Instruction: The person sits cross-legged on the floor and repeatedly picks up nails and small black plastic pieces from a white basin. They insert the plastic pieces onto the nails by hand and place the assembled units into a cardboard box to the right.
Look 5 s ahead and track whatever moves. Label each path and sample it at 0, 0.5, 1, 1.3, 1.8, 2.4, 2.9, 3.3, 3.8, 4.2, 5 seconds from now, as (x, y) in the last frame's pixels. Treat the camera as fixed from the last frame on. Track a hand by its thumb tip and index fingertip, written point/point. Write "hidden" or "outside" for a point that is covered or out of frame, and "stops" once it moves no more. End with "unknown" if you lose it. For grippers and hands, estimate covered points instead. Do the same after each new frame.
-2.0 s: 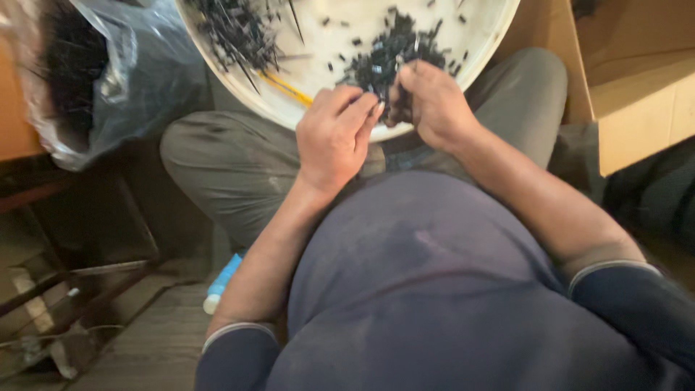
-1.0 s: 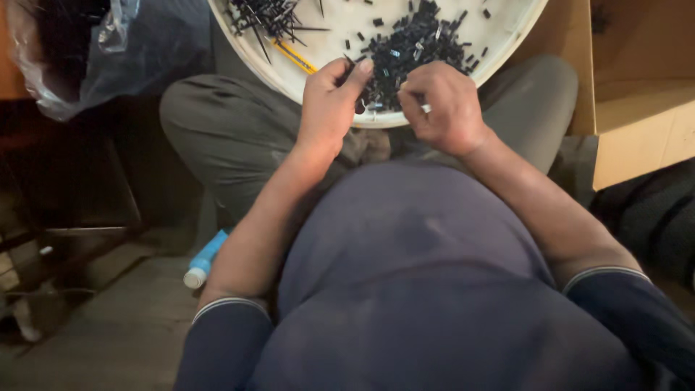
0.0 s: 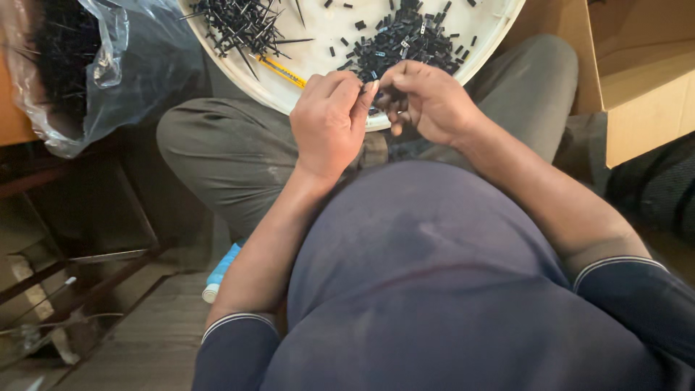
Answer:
bunch of black nail-like pins: (364, 88) (321, 103) (321, 138) hidden hidden hidden hidden hidden (325, 80) (327, 82) hidden
left hand: (375, 85)/(359, 92) (315, 76)/(319, 81) (322, 106)/(329, 123) (357, 130)/(355, 113) (340, 94)/(337, 90) (362, 83)/(358, 80) (342, 76)/(334, 76) (322, 51)/(329, 64) (325, 60)/(330, 61) (345, 73)/(345, 73) (371, 76)/(366, 74)
right hand: (397, 78)/(391, 87) (402, 86)/(407, 76) outside (402, 99)/(404, 100) (373, 98)/(374, 94) (388, 67)/(379, 71) (353, 92)/(356, 95) (367, 94)/(371, 91) (368, 42)/(357, 54) (370, 76)/(370, 76) (374, 80)/(374, 89)

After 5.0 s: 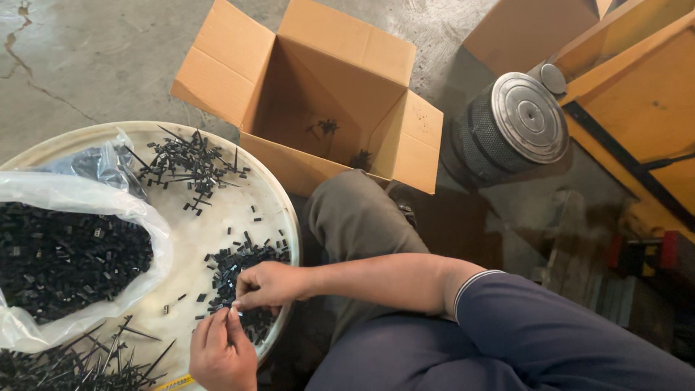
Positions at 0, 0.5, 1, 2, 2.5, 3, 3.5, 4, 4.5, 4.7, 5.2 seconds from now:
bunch of black nail-like pins: hidden hidden (225, 314) (224, 322) (224, 327) (217, 329) (210, 331) (203, 333) (213, 327) (217, 325) (226, 320)
left hand: (230, 310)/(226, 311) (227, 298)/(222, 299) (199, 295)/(209, 296) (252, 301)/(245, 293) (231, 302)/(232, 296) (242, 306)/(237, 306) (227, 308)/(221, 307) (209, 306)/(224, 309) (240, 306)/(235, 310) (230, 308)/(223, 314) (234, 298)/(236, 311)
right hand: (238, 305)/(246, 305) (251, 292)/(252, 285) (265, 268)/(269, 264) (245, 299)/(244, 295) (255, 262)/(247, 255) (250, 269)/(265, 272) (247, 278)/(252, 276) (251, 263)/(249, 261) (246, 270)/(263, 273) (249, 261)/(256, 266) (256, 307)/(263, 298)

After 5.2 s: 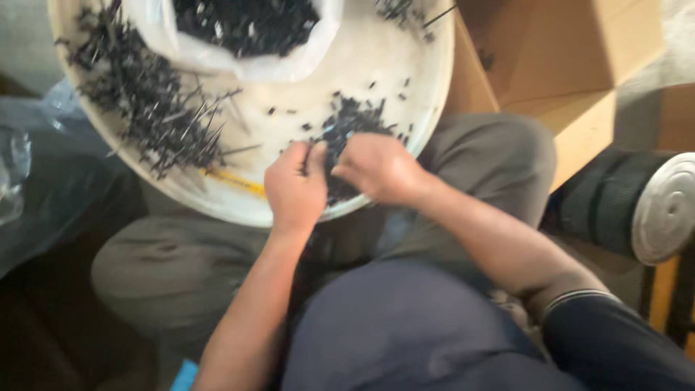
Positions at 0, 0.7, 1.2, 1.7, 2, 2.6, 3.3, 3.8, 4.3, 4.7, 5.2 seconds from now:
bunch of black nail-like pins: (306, 163) (265, 171) hidden hidden hidden hidden hidden hidden hidden hidden hidden
few black nails with plastic pieces: hidden hidden (433, 50) (388, 126) (360, 127) (331, 137) (312, 146) (307, 142) (303, 139) (343, 136) (339, 140)
left hand: (325, 148)/(319, 161) (264, 144)/(265, 151) (240, 112)/(187, 81) (246, 111)/(148, 72) (351, 169)/(344, 153) (328, 147)/(324, 148) (335, 155)/(328, 149) (336, 148)/(327, 146) (323, 127)/(316, 144) (353, 143)/(338, 146) (340, 140)/(330, 143)
right hand: (338, 170)/(349, 167) (417, 68)/(421, 42) (435, 41)/(437, 41) (389, 123)/(387, 117) (363, 154)/(367, 144) (360, 140)/(354, 127) (363, 134)/(357, 138) (344, 152)/(350, 145) (364, 131)/(356, 124) (350, 129)/(362, 137) (355, 131)/(351, 135)

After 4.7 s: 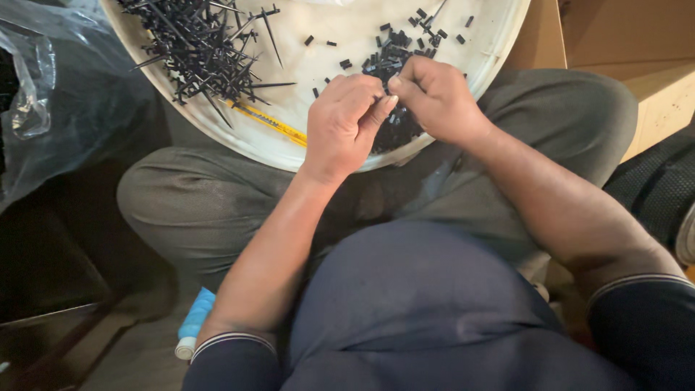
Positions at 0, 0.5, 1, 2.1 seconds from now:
few black nails with plastic pieces: (386, 90) (381, 95) (357, 86) (321, 115)
left hand: (396, 98)/(379, 100) (383, 94)/(371, 95) (369, 85)/(357, 107) (315, 85)/(322, 83)
right hand: (394, 84)/(405, 95) (399, 86)/(395, 91) (386, 117)/(401, 113) (414, 48)/(420, 47)

